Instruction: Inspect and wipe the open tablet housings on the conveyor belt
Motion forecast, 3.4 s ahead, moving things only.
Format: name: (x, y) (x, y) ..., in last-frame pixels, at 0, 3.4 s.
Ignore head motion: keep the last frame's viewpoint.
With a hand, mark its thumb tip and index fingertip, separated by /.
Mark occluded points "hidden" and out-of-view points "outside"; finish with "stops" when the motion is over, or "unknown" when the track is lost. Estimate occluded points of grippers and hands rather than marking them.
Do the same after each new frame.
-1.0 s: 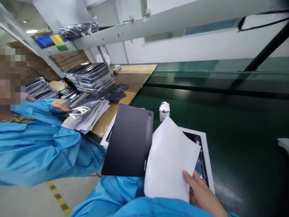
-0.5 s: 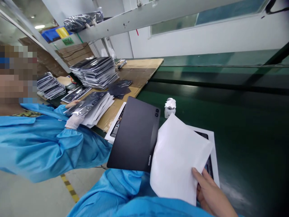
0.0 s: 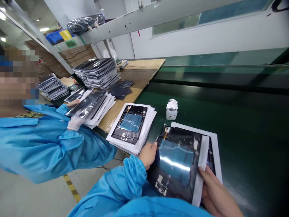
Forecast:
black tablet housing: (130, 124) (137, 135)
white foam sheet: (129, 145) (177, 160)
left hand: (157, 143)/(156, 153) (99, 89)/(99, 91)
right hand: (197, 167)/(199, 161) (189, 171)/(183, 171)

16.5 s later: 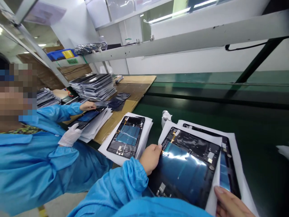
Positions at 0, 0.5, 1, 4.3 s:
black tablet housing: (185, 169) (189, 166) (194, 164) (194, 164)
white foam sheet: (144, 137) (144, 137) (144, 137) (159, 141)
left hand: (159, 144)/(160, 152) (118, 125)/(118, 129) (157, 133)/(154, 139) (107, 102)/(106, 102)

